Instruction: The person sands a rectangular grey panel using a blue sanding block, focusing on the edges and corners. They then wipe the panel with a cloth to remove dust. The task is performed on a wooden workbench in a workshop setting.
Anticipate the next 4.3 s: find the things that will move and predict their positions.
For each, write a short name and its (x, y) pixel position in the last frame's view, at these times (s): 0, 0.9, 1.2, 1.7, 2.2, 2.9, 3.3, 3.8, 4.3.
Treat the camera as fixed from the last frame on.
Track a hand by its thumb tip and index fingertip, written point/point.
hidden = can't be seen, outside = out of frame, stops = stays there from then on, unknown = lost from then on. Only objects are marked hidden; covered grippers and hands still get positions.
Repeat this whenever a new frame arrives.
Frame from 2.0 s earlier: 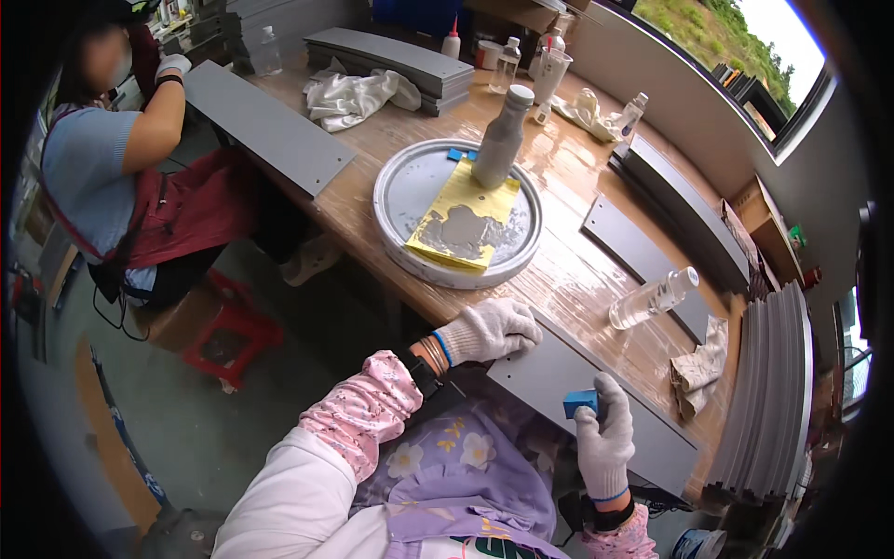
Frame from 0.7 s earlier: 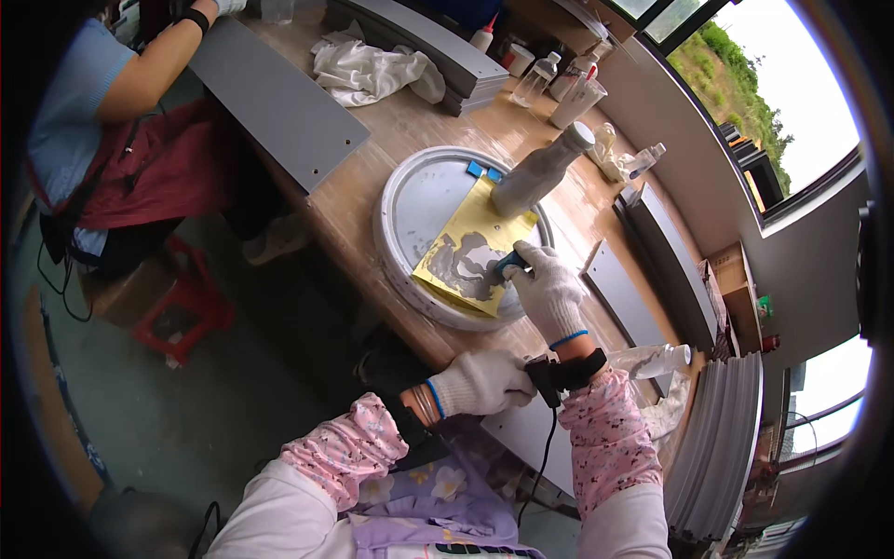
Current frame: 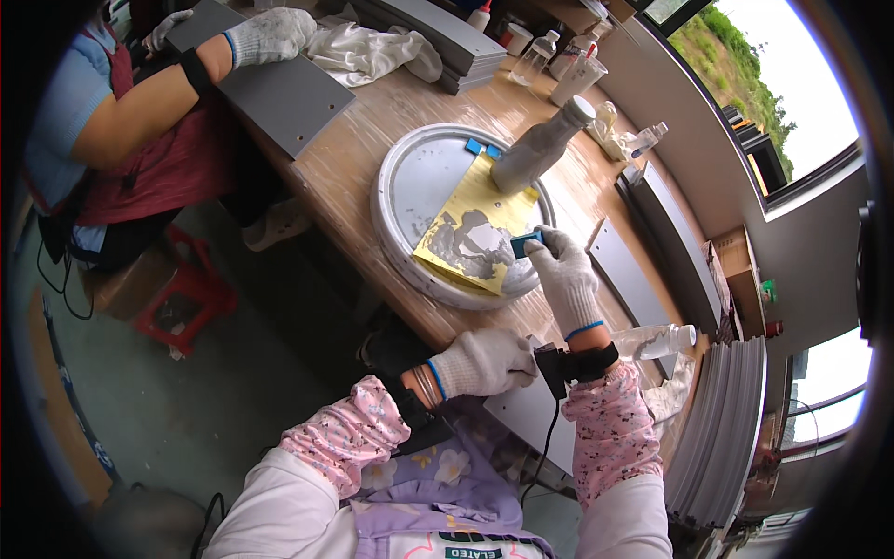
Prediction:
grey rectangular panel: (539, 419) (571, 427) (573, 421) (572, 420) (572, 421) (574, 427) (575, 432) (575, 439) (573, 442)
blue sanding block: (525, 245) (549, 455) (549, 463) (545, 458) (561, 471) (528, 455) (528, 457) (579, 492) (605, 508)
left hand: (526, 382)/(527, 372) (521, 369)/(534, 358) (520, 368)/(532, 357) (519, 369)/(531, 359) (520, 366)/(531, 357) (513, 362)/(524, 352) (510, 360)/(522, 351) (508, 358)/(519, 349) (506, 355)/(516, 345)
right hand: (529, 245)/(533, 237) (542, 464)/(569, 444) (542, 475)/(565, 455) (532, 468)/(559, 447) (548, 480)/(578, 465) (512, 463)/(544, 450) (511, 464)/(544, 455) (564, 496)/(595, 491) (593, 509)/(617, 508)

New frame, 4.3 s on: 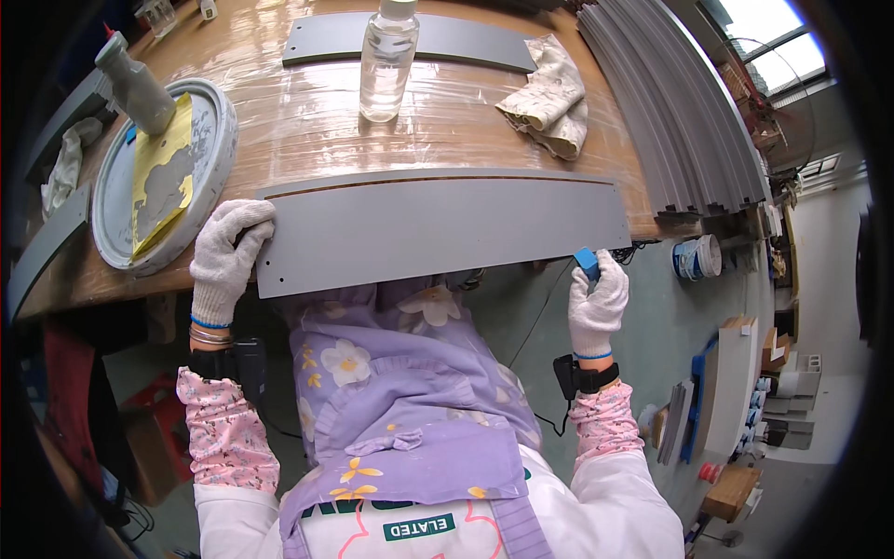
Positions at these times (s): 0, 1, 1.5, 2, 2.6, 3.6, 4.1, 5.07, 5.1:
grey rectangular panel: (447, 228) (448, 215) (451, 211) (440, 214) (444, 223) (434, 227) (423, 225) (445, 215) (448, 217)
blue sanding block: (587, 263) (291, 306) (278, 319) (328, 302) (454, 282) (267, 221) (240, 192) (268, 174) (270, 175)
stained white cloth: (546, 98) (546, 98) (546, 98) (546, 98) (546, 98) (546, 98) (543, 117) (403, 274) (393, 275)
left hand: (266, 229)/(266, 212) (278, 222)/(277, 203) (279, 220)/(279, 201) (269, 223)/(271, 205) (260, 226)/(263, 212) (298, 238)/(276, 197) (262, 209)/(248, 189) (283, 196)/(279, 200) (283, 196)/(279, 200)
right hand: (575, 272)/(599, 253) (312, 321)/(276, 287) (302, 326)/(260, 295) (350, 317)/(319, 290) (452, 299)/(461, 271) (449, 118)/(444, 128) (557, 99)/(558, 91) (403, 296)/(373, 268) (392, 300)/(358, 274)

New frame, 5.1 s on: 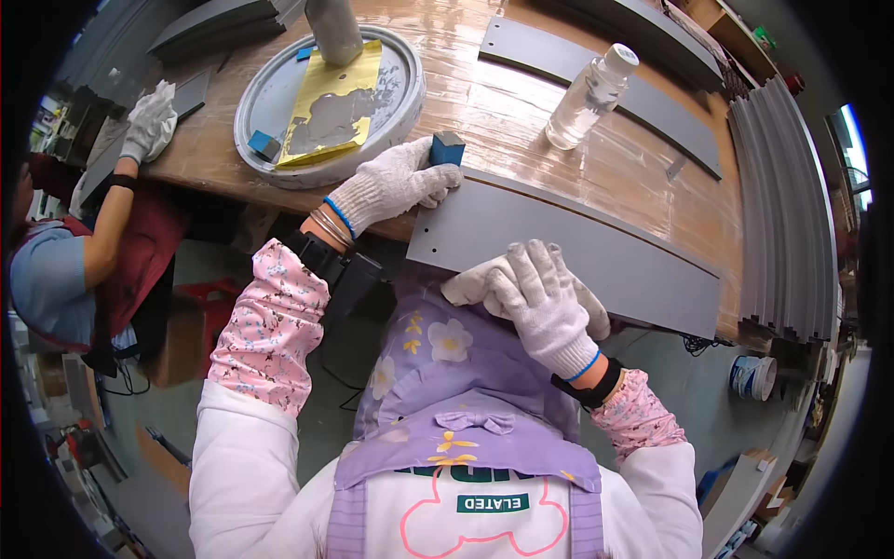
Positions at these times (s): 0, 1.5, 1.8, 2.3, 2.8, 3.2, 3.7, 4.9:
grey rectangular panel: (576, 252) (591, 261) (591, 261) (568, 245) (575, 246) (570, 269) (566, 252) (497, 190)
blue sanding block: (447, 151) (478, 171) (595, 304) (647, 338) (689, 319) (661, 338) (664, 326) (401, 273)
stained white cloth: (517, 284) (657, 167) stops
left hand: (454, 175)/(445, 176) (501, 202)/(494, 155) (582, 334)/(619, 277) (407, 243)/(437, 193) (414, 201)/(422, 192) (401, 187)/(424, 208) (366, 251)/(408, 244) (443, 303)/(469, 269)
right hand: (512, 305)/(496, 270) (622, 209)/(599, 192) (629, 294)/(584, 280) (673, 343)/(642, 326) (709, 336)/(694, 311) (684, 343)/(670, 328) (691, 317)/(655, 302) (427, 278)/(377, 253)

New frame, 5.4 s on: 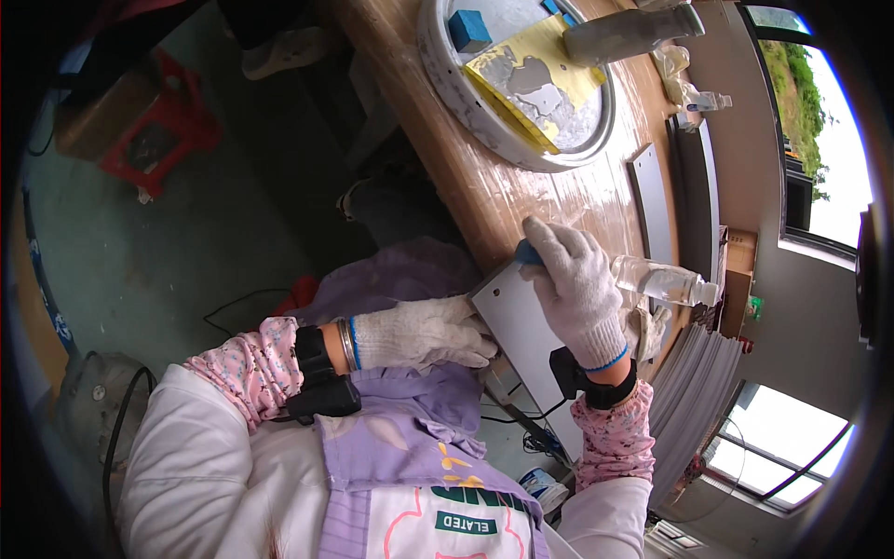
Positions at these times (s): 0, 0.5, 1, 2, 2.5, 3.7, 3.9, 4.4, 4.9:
grey rectangular panel: (542, 349) (540, 346) (541, 346) (515, 330) (512, 338) (512, 352) (510, 353) (503, 346) (505, 345)
blue sanding block: (528, 252) (544, 231) (568, 217) (552, 230) (559, 250) (610, 388) (603, 365) (594, 408) (599, 383)
left hand: (484, 334)/(501, 314) (479, 334)/(500, 308) (490, 329)/(487, 329) (477, 326)/(480, 339) (473, 326)/(476, 340) (454, 308)/(461, 326) (452, 305)/(459, 322) (444, 302)/(454, 316) (482, 330)/(489, 343)
right hand: (531, 271)/(529, 222) (548, 251)/(541, 203) (570, 229)/(579, 192) (552, 242)/(564, 207) (557, 264)/(570, 229) (601, 382)/(613, 368) (600, 369)/(616, 355) (603, 409)/(604, 397) (595, 383)/(614, 371)

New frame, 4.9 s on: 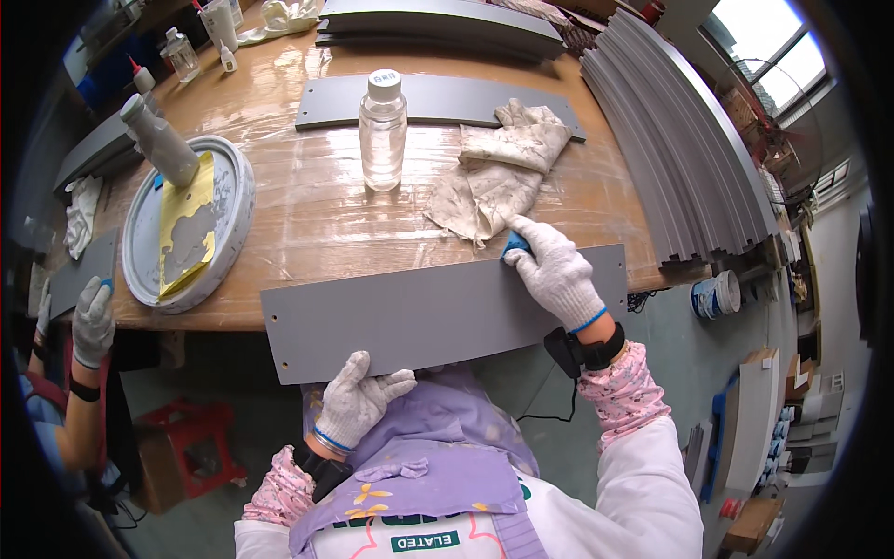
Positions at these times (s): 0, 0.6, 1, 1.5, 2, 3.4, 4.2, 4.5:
grey rectangular panel: (447, 310) (458, 312) (467, 311) (474, 301) (472, 301) stops
blue sanding block: (515, 246) (533, 244) (621, 234) (628, 230) (620, 233) (624, 290) (615, 325) (629, 322)
left hand: (356, 353)/(372, 353) (348, 352)/(369, 351) (342, 350)/(360, 348) (332, 346)/(354, 341) (332, 345)/(352, 340) (325, 344)/(343, 343) stops
right hand: (510, 253)/(514, 219) (541, 253)/(537, 221) (617, 238)/(617, 217) (627, 235)/(625, 216) (622, 234)/(622, 213) (626, 286)/(629, 265) (606, 329)/(630, 317) (620, 322)/(642, 317)

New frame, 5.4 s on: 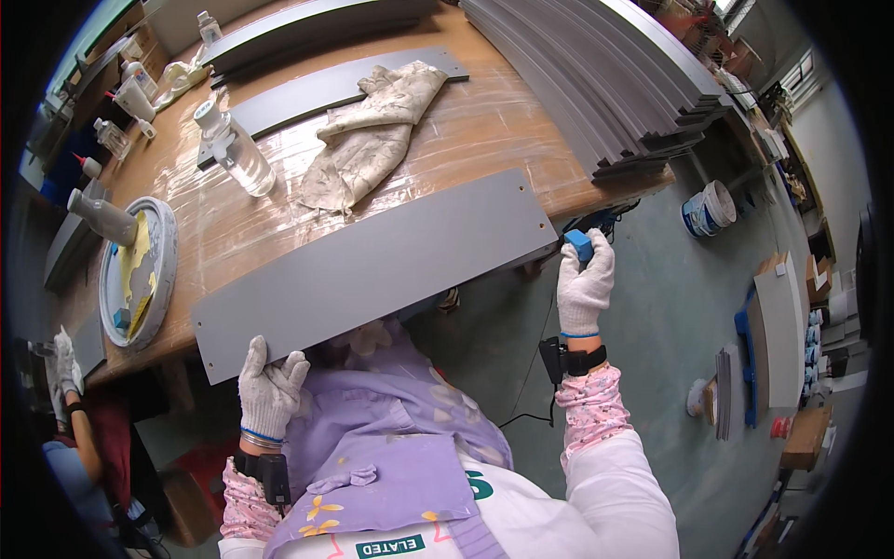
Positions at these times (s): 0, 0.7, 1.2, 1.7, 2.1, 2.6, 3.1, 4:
grey rectangular panel: (380, 268) (352, 281) (328, 286) (302, 296) (277, 305) (253, 323) (256, 324) (351, 280)
blue sanding block: (578, 246) (422, 313) (360, 332) (325, 350) (294, 363) (251, 385) (255, 389) (358, 333)
left hand: (253, 339)/(265, 336) (255, 354)/(274, 346) (218, 373)/(252, 354) (197, 385)/(237, 359) (201, 385)/(245, 353) (205, 384)/(245, 354) (202, 385)/(241, 353) (186, 384)/(223, 362)
right hand: (560, 249)/(586, 235) (417, 323)/(423, 297) (370, 341)/(349, 321) (342, 357)/(309, 341) (311, 372)/(268, 355) (270, 391)/(230, 378) (274, 393)/(233, 382) (375, 339)/(357, 318)

